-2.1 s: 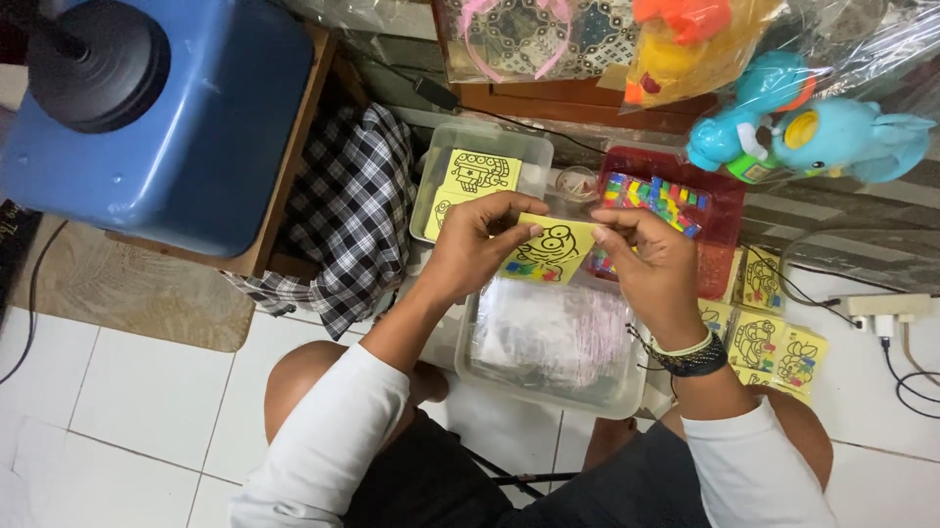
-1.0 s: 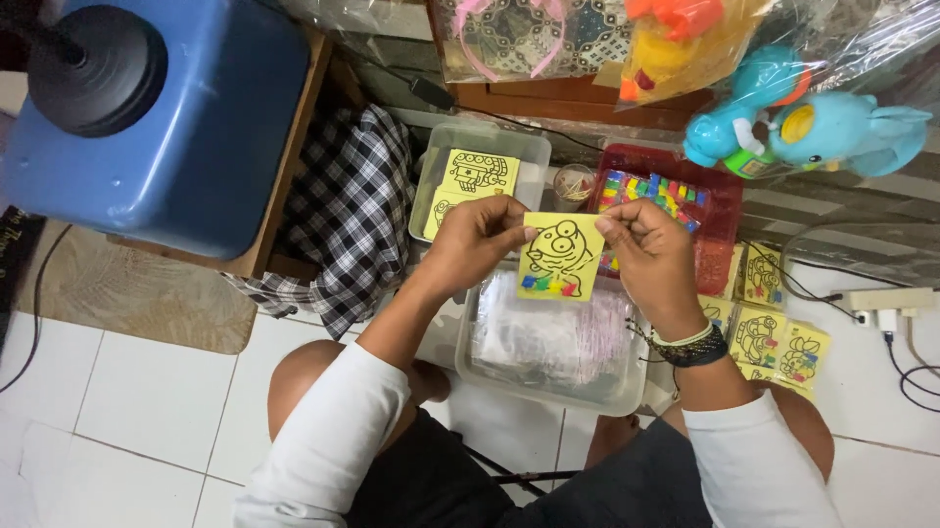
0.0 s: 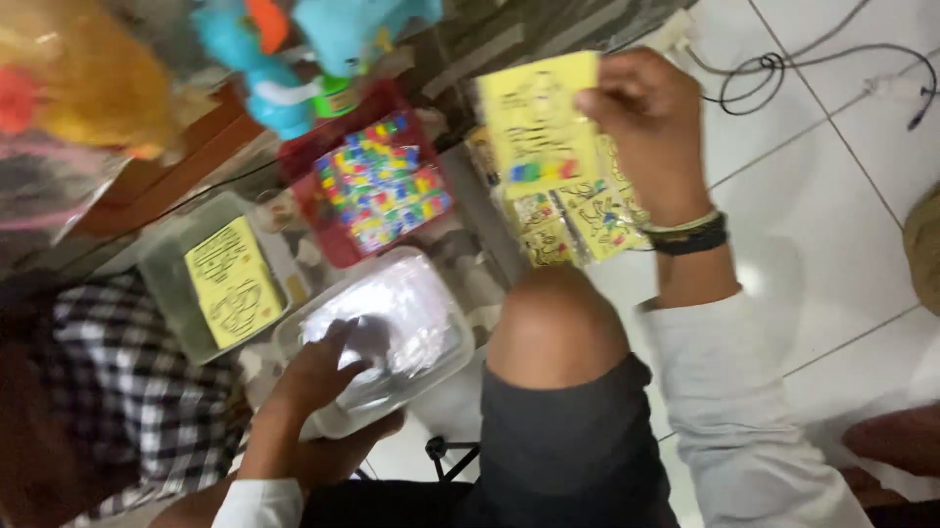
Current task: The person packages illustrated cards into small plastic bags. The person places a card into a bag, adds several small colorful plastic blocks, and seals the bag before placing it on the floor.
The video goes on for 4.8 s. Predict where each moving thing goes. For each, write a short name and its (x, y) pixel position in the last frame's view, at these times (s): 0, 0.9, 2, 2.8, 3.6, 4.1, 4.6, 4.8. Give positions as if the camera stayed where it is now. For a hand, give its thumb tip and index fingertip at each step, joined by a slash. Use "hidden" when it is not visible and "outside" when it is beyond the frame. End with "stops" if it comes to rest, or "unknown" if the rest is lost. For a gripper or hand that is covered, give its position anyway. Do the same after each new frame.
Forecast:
bagged yellow fish card with colorful blocks: (543, 123) (633, 154) (646, 141) stops
small clear plastic bag: hidden hidden hidden (288, 309) (284, 218) (267, 333) (217, 344) (208, 343)
left hand: (364, 368)/(356, 320) (395, 403)/(369, 343) (391, 349)/(383, 335) (326, 350)/(300, 331) (355, 331)/(354, 320) (167, 351)/(167, 324) (197, 326)/(202, 310) (183, 330)/(190, 316)
right hand: (583, 108)/(593, 79) (655, 136)/(660, 122) (297, 381)/(249, 328) (337, 290)/(321, 286) (298, 217)/(290, 218) (240, 275)/(232, 270) (168, 285)/(148, 282) (141, 275)/(112, 247)

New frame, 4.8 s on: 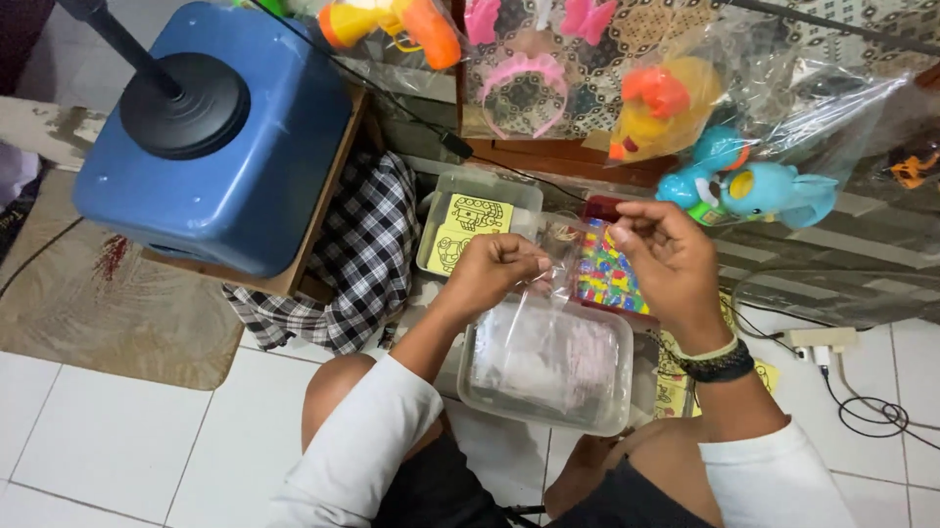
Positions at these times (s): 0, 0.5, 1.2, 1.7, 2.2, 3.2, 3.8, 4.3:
small clear plastic bag: (548, 286) (522, 315) (467, 234) (450, 216) (448, 215) (541, 259) (559, 269) (555, 272)
yellow card with car drawing: (451, 254) (451, 254) (451, 254) hidden hidden (619, 159) (610, 227) (560, 272)
left hand: (549, 267)/(550, 260) (530, 286)/(531, 277) (462, 207)/(461, 195) (445, 188)/(446, 180) (439, 192)/(440, 183) (533, 246)/(533, 245) (561, 267)/(562, 258) (561, 266)/(558, 256)
right hand: (616, 232)/(621, 207) (552, 291)/(553, 275) (508, 233)/(510, 225) (493, 240)/(494, 230) (498, 247)/(497, 236) (644, 200)/(691, 143) (647, 217)/(642, 189) (584, 265)/(588, 244)

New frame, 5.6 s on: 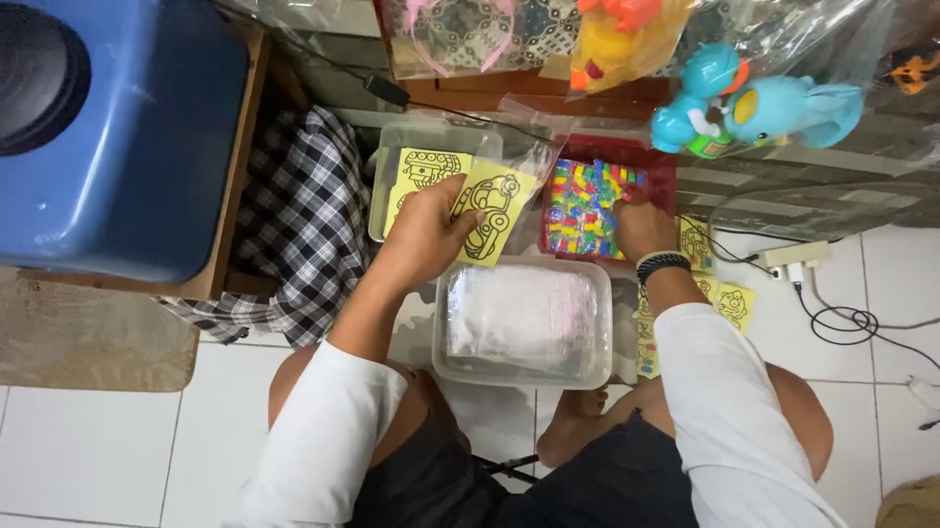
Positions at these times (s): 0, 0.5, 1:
small clear plastic bag: (501, 198) (496, 194) (528, 225)
yellow card with car drawing: (491, 213) (488, 210) (510, 227)
small bunch of colorful plastic blocks: hidden (628, 195) (581, 237)
left hand: (481, 221)/(477, 190) (481, 217)/(481, 193) (496, 239)/(509, 222)
right hand: (628, 226)/(618, 220) (633, 193)/(626, 183) (564, 236)/(566, 228)

